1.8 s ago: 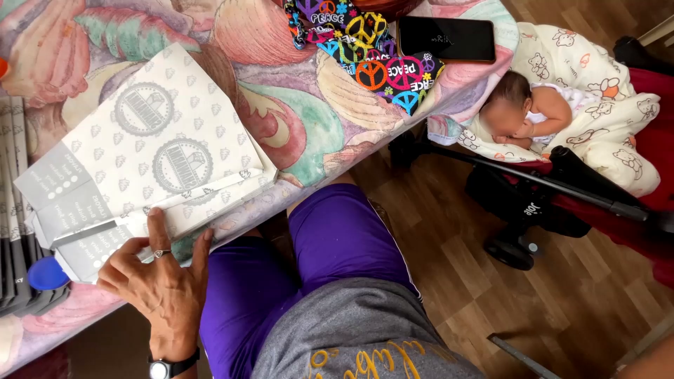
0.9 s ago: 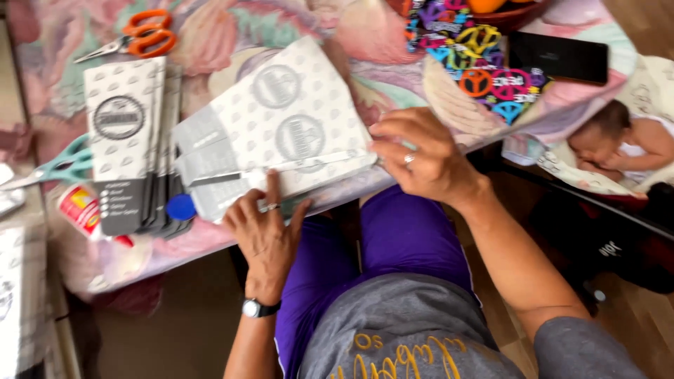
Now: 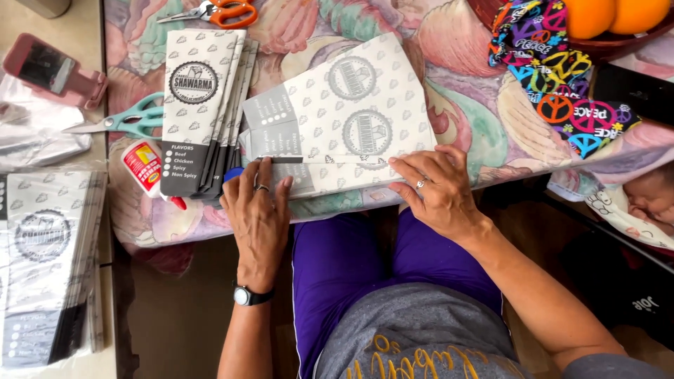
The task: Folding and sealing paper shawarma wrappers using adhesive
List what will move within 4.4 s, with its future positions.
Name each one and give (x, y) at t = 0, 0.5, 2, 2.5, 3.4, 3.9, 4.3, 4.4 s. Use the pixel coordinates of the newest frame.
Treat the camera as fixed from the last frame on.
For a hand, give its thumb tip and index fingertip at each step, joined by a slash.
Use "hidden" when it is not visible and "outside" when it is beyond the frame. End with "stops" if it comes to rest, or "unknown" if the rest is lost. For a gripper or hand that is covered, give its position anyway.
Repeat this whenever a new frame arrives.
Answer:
printed paper shawarma wrapper: (339, 121) (332, 120) (336, 136) (339, 138) (341, 140) (350, 143) (346, 142) (342, 140)
blue plastic bottle cap: (233, 175) (233, 175) (233, 175) (233, 175) (233, 175) (231, 176) (287, 148) (332, 136)
left hand: (293, 181)/(270, 162) (355, 191)/(333, 163) (288, 162)/(293, 164) (292, 158)/(294, 167) (330, 173)/(325, 156) (365, 203)/(338, 166) (363, 205)/(340, 166) (365, 210)/(347, 162)
right hand: (389, 184)/(390, 162) (378, 123)/(387, 127) (369, 157)/(366, 160) (394, 155)/(390, 161) (413, 154)/(392, 160) (232, 189)/(232, 187) (279, 156)/(275, 153) (322, 140)/(319, 135)

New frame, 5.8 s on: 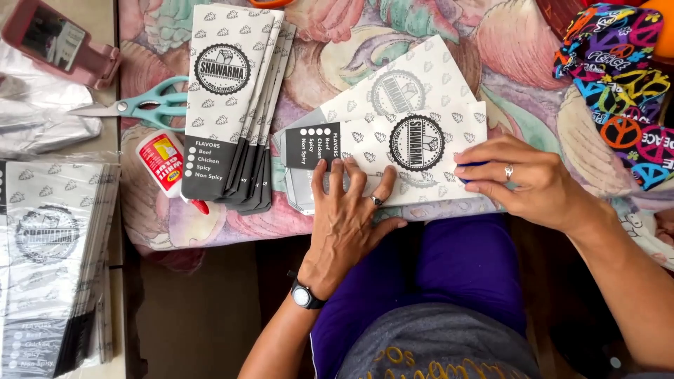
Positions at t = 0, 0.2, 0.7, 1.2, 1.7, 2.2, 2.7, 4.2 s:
printed paper shawarma wrapper: (388, 149) (389, 148) (386, 143) (385, 145) (387, 151) (384, 151) (386, 155) (258, 40)
blue plastic bottle cap: (471, 172) (511, 150) (514, 139) (514, 139) (519, 140) (401, 118) (398, 119) (510, 120)
left hand: (408, 220)/(392, 167) (409, 220)/(391, 166) (352, 184)/(383, 160) (363, 175)/(374, 164) (402, 195)/(415, 162) (390, 189)/(413, 163) (397, 195)/(411, 169) (217, 73)/(215, 50)
right hand: (465, 187)/(461, 179) (497, 156)/(498, 144) (467, 171)/(468, 169) (471, 171)/(467, 175) (508, 153)/(507, 138) (396, 143)/(388, 117) (384, 138)/(379, 124) (500, 123)/(505, 108)

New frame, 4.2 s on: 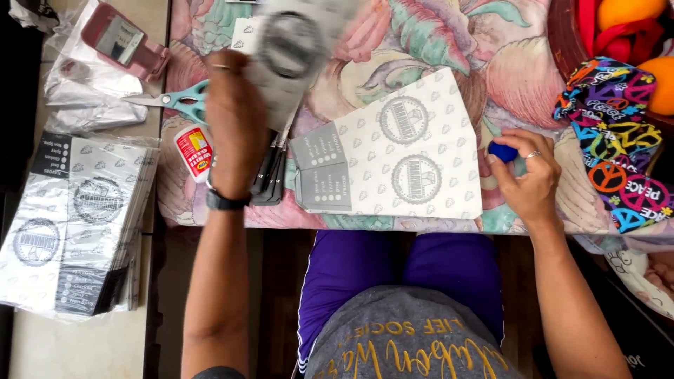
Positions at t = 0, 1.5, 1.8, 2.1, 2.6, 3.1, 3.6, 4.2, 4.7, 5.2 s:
printed paper shawarma wrapper: (286, 58) (255, 91) stops
printed paper shawarma wrapper: (390, 156) (388, 150) (389, 150) (388, 150) (391, 152) (388, 154) (374, 154) (378, 151) (380, 150) (385, 151)
left hand: (249, 84)/(249, 67) (363, 210)/(360, 201) (360, 208)/(359, 200) (347, 216)/(340, 180) (320, 215)/(302, 170) (322, 214)/(305, 179) (319, 214)/(302, 188) (320, 210)/(302, 188) (328, 213)/(305, 187) (341, 207)/(340, 198)
right hand: (492, 153)/(497, 141) (432, 208)/(430, 206) (429, 210)/(429, 206) (437, 216)/(440, 197) (459, 219)/(475, 187) (460, 214)/(474, 192) (450, 214)/(471, 205) (460, 204)/(473, 209) (472, 194)/(472, 204) (457, 204)/(470, 207)

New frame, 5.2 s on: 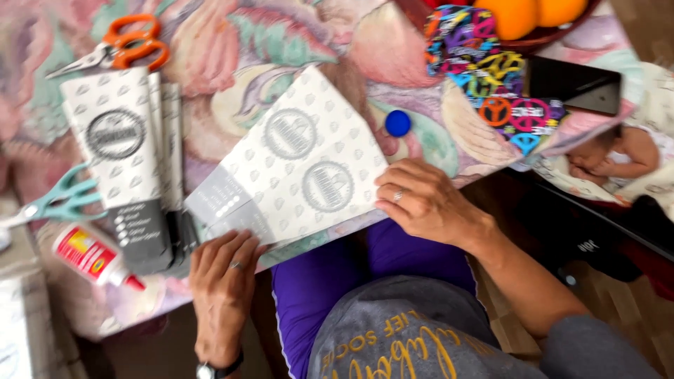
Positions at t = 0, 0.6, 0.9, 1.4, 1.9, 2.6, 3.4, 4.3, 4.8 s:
left hand: (265, 247)/(259, 241) (268, 250)/(254, 244) (266, 249)/(254, 244) (265, 251)/(253, 245) (262, 246)/(253, 245) (256, 242)/(250, 242) (252, 250)/(247, 248) (235, 258)/(229, 257) (231, 248)/(229, 256)
right hand: (371, 200)/(383, 199) (353, 212)/(352, 209) (354, 212)/(352, 209) (353, 210)/(353, 210) (352, 213)/(351, 210) (338, 218)/(336, 212) (283, 234)/(284, 238) (276, 239)/(277, 240) (272, 234)/(283, 234)

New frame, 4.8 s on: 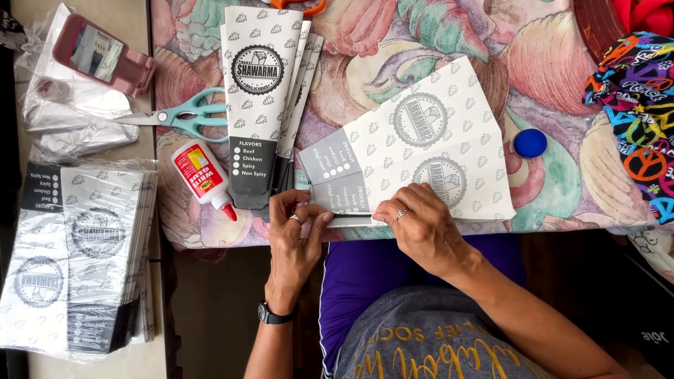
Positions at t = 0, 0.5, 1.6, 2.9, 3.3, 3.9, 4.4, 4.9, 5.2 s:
left hand: (327, 211)/(321, 217) (329, 209)/(320, 216) (364, 240)/(376, 216) (349, 236)/(400, 213) (346, 235)/(401, 214) (357, 237)/(404, 213) (391, 249)/(399, 210) stops
right hand: (373, 211)/(383, 215) (374, 206)/(384, 211) (401, 211)/(411, 208) (433, 209)/(443, 208) (444, 211)/(452, 207) (458, 206)/(471, 209) (461, 198)/(473, 203) (479, 198)/(489, 194) (500, 195)/(500, 193)

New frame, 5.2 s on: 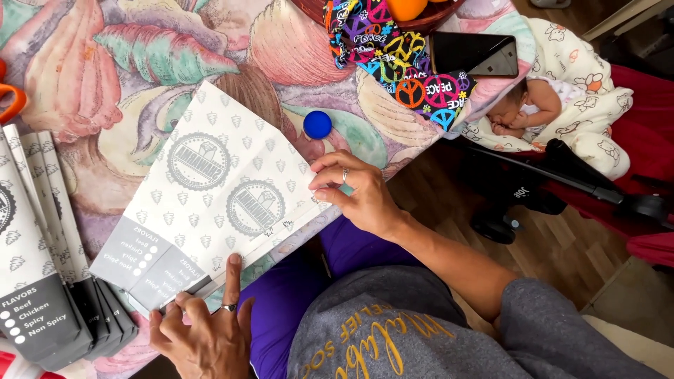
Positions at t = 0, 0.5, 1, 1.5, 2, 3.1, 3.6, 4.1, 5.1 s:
blue plastic bottle cap: (317, 124) (317, 124) (317, 124) (315, 124) hidden (308, 209) (240, 264) (179, 293) (174, 297)
left hand: (255, 291)/(234, 259) (255, 292)/(234, 258) (253, 285)/(236, 257) (217, 297)/(231, 262) (209, 302)/(228, 262) (210, 302)/(225, 263) (242, 285)/(194, 282) (225, 295)/(191, 284) (184, 309)/(176, 307)
right hand: (314, 190)/(312, 189) (320, 187)/(312, 188) (297, 242)/(284, 233) (309, 141)/(313, 136) (271, 252)/(260, 239) (292, 232)/(285, 221) (222, 289)/(215, 278) (180, 309)/(150, 290) (251, 260)/(245, 257)

